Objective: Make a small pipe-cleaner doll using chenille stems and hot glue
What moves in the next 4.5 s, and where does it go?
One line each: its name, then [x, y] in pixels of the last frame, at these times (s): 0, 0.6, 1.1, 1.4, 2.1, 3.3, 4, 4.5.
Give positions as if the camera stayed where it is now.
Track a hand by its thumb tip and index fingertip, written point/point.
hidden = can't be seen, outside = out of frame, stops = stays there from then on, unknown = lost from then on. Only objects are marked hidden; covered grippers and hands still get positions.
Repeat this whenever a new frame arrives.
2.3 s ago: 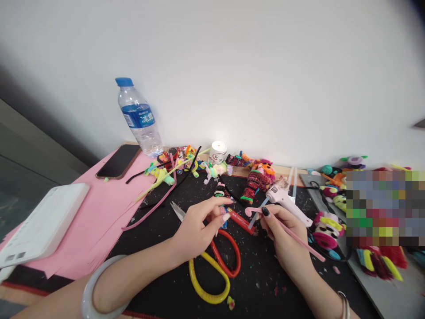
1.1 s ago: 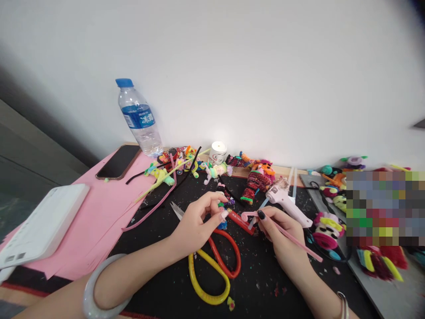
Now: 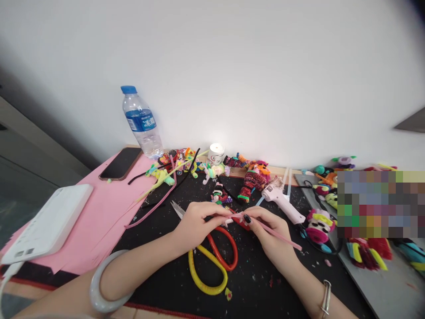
pink pipe cleaner with curled end: [267, 229] [272, 220] [242, 222] [225, 236] [208, 245] [213, 234] [208, 246] [208, 248]
left hand: [230, 219]/[234, 218] [231, 218]/[235, 209] [235, 230]/[238, 219] [237, 230]/[234, 239] [239, 235]/[233, 240] [225, 205]/[225, 220] [235, 225]/[235, 237] [235, 227]/[231, 240]
right hand: [246, 217]/[241, 218] [253, 213]/[250, 220] [259, 208]/[257, 215] [242, 222]/[242, 227] [238, 228]/[239, 234] [247, 220]/[242, 223] [244, 225]/[237, 228] [242, 227]/[236, 231]

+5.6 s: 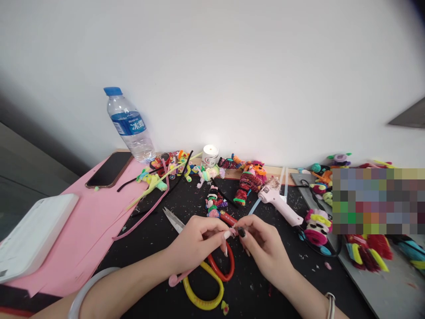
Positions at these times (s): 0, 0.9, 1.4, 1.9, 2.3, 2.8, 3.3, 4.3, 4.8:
pink pipe cleaner with curled end: [202, 258] [209, 270] [207, 275] [210, 268] [208, 270] [209, 264] [209, 273] [234, 233] [218, 247]
left hand: [230, 233]/[228, 250] [236, 247]/[233, 260] [236, 253]/[231, 256] [235, 246]/[233, 260] [236, 248]/[230, 268] [234, 240]/[233, 254] [235, 245]/[227, 260] [227, 231]/[241, 245] [229, 242]/[239, 250]
right hand: [239, 230]/[234, 233] [236, 237]/[246, 254] [232, 240]/[247, 257] [240, 229]/[243, 249] [236, 238]/[240, 258] [243, 227]/[243, 244] [236, 237]/[237, 246] [264, 211]/[262, 224] [247, 225]/[248, 239]

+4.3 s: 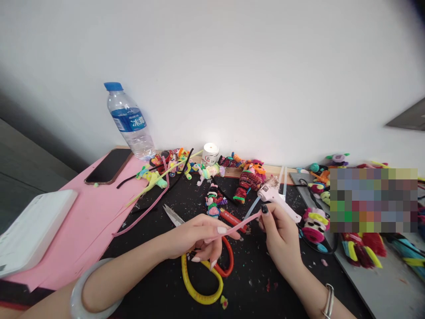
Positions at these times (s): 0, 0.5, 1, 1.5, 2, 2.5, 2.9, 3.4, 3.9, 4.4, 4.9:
pink pipe cleaner with curled end: [234, 229] [218, 243] [217, 243] [206, 263] [204, 265] [206, 267] [210, 268] [210, 260] [204, 245] [220, 243] [218, 248]
pale pink hot glue gun: [273, 196] [273, 196] [273, 196] [273, 196] [273, 196] [273, 196] [273, 196] [273, 196] [275, 192] [275, 201] [263, 216]
left hand: [228, 228]/[241, 242] [229, 238]/[239, 246] [231, 237]/[239, 242] [233, 241]/[232, 252] [233, 244]/[227, 257] [236, 241]/[229, 251] [236, 244]/[229, 251] [235, 235]/[229, 242] [221, 210]/[216, 222] [223, 212]/[218, 219] [225, 217]/[220, 224]
right hand: [264, 208]/[262, 221] [247, 222]/[248, 236] [248, 220]/[251, 239] [236, 234]/[239, 250] [232, 235]/[242, 251] [234, 235]/[241, 251] [238, 231]/[246, 249] [266, 206]/[265, 205] [277, 203]/[282, 193] [265, 211]/[266, 217] [255, 227]/[259, 228]

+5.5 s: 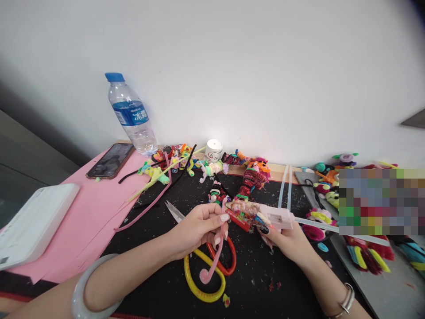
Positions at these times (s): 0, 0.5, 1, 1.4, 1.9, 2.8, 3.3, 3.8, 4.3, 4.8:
pink pipe cleaner with curled end: [220, 246] [219, 245] [218, 246] [218, 245] [218, 247] [215, 245] [213, 244] [215, 262] [217, 267] [216, 267]
pale pink hot glue gun: [266, 216] [267, 216] [270, 214] [267, 216] [268, 215] [294, 187] [279, 191] [279, 196] stops
left hand: [229, 216]/[224, 222] [229, 214]/[223, 223] [229, 216]/[222, 224] [230, 215]/[222, 224] [230, 216]/[222, 225] [229, 215]/[223, 225] [231, 217]/[223, 226] [238, 246]/[231, 251] [240, 254]/[234, 260] [241, 254]/[233, 258]
right hand: [258, 225]/[262, 233] [262, 224]/[267, 235] [263, 220]/[267, 235] [262, 224]/[267, 237] [263, 222]/[265, 234] [284, 196]/[295, 185] [283, 202]/[289, 187] [255, 221]/[253, 244] [246, 230]/[242, 254] [242, 231]/[243, 256]

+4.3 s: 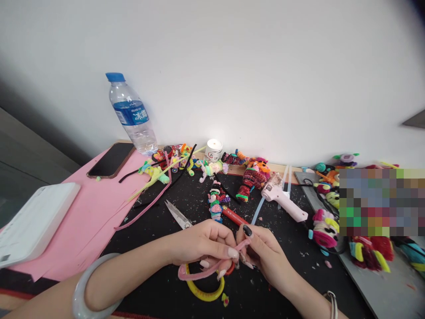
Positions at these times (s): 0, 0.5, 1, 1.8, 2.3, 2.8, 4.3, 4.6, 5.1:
pink pipe cleaner with curled end: [216, 266] [215, 266] [213, 268] [212, 266] [214, 265] [216, 255] [220, 244] stops
pale pink hot glue gun: [279, 196] [279, 196] [279, 196] [279, 196] [279, 196] [279, 196] [268, 216] stops
left hand: [239, 254]/[233, 259] [240, 254]/[233, 257] [240, 254]/[235, 257] [239, 247]/[231, 251] [240, 253]/[233, 254] [235, 232]/[231, 235] [231, 223]/[228, 237] stops
right hand: [245, 230]/[242, 254] [242, 231]/[242, 256] [236, 237]/[244, 257] [239, 235]/[245, 254] [250, 225]/[249, 251] [286, 199]/[287, 214] [258, 224]/[253, 220] [258, 223]/[249, 214] [259, 222]/[251, 215]

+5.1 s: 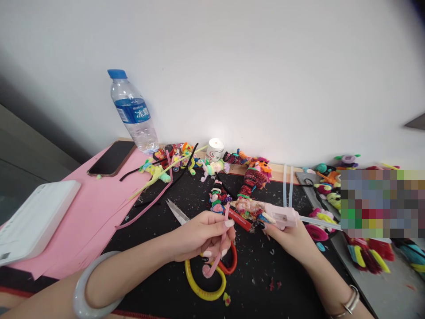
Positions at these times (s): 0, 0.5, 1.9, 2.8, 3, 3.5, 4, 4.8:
pink pipe cleaner with curled end: [222, 243] [221, 244] [221, 243] [220, 245] [220, 244] [221, 242] [222, 247] [224, 263]
pale pink hot glue gun: [270, 214] [268, 217] [273, 213] [271, 215] [271, 217] [287, 187] [280, 194] [280, 194]
left hand: [234, 222]/[231, 240] [233, 220]/[232, 237] [233, 223]/[230, 240] [234, 222]/[230, 240] [233, 221]/[230, 239] [231, 221]/[231, 238] [237, 233]/[242, 260] [244, 257]/[244, 293]
right hand: [261, 222]/[253, 215] [261, 225]/[256, 224] [262, 220]/[260, 220] [262, 224]/[261, 224] [262, 226]/[261, 224] [285, 198]/[292, 185] [283, 201]/[280, 208] [249, 231]/[244, 256]

